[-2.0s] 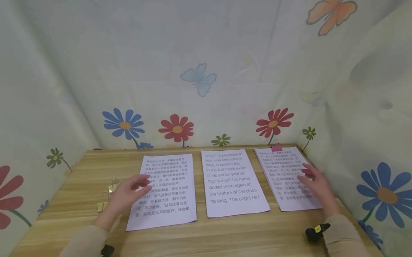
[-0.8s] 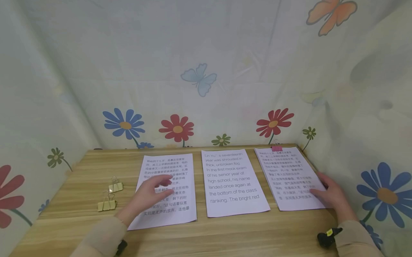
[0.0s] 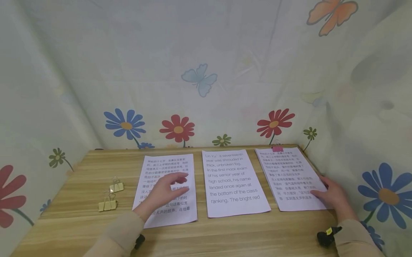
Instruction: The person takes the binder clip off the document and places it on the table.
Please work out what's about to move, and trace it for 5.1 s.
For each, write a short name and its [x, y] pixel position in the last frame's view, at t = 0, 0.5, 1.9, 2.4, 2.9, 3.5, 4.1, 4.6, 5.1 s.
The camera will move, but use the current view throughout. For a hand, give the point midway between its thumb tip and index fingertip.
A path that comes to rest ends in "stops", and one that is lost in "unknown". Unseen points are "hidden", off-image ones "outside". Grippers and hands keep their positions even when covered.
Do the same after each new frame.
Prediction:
white document with Chinese text: [290, 177] [291, 177] [295, 171] [292, 155] [268, 150] [243, 157] [233, 161] [229, 164] [226, 166]
pink binder clip: [277, 149] [277, 149] [279, 140] [278, 117] [257, 108] [229, 113] [215, 118] [209, 121] [206, 124]
left hand: [185, 181] [195, 180] [213, 172] [217, 167] [217, 151] [208, 130] [199, 115] [197, 112] [196, 112]
right hand: [309, 183] [309, 183] [321, 174] [319, 163] [297, 157] [272, 161] [263, 163] [259, 164] [258, 164]

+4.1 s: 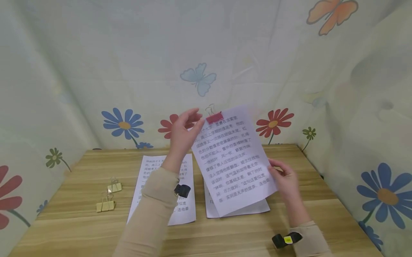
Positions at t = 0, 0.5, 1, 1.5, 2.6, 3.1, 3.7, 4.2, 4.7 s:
white document with Chinese text: [232, 161] [228, 164] [225, 166] [224, 166] [243, 159] [246, 160] [248, 161] [253, 161] [260, 160]
pink binder clip: [214, 118] [208, 121] [205, 124] [203, 124] [180, 143] [158, 160] [132, 173] [103, 181] [96, 189]
left hand: [197, 115] [196, 112] [195, 112] [196, 113] [172, 136] [153, 152] [126, 164] [95, 172] unknown
right hand: [262, 163] [258, 164] [257, 164] [256, 164] [268, 165] [270, 166] [273, 167] [278, 167] [284, 168]

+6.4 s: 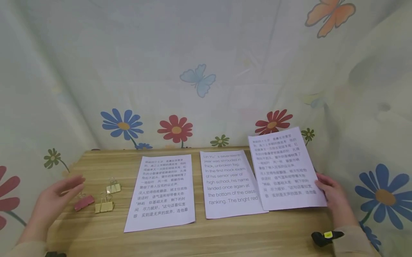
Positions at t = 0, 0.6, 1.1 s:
left hand: [82, 179] [102, 176] [118, 177]

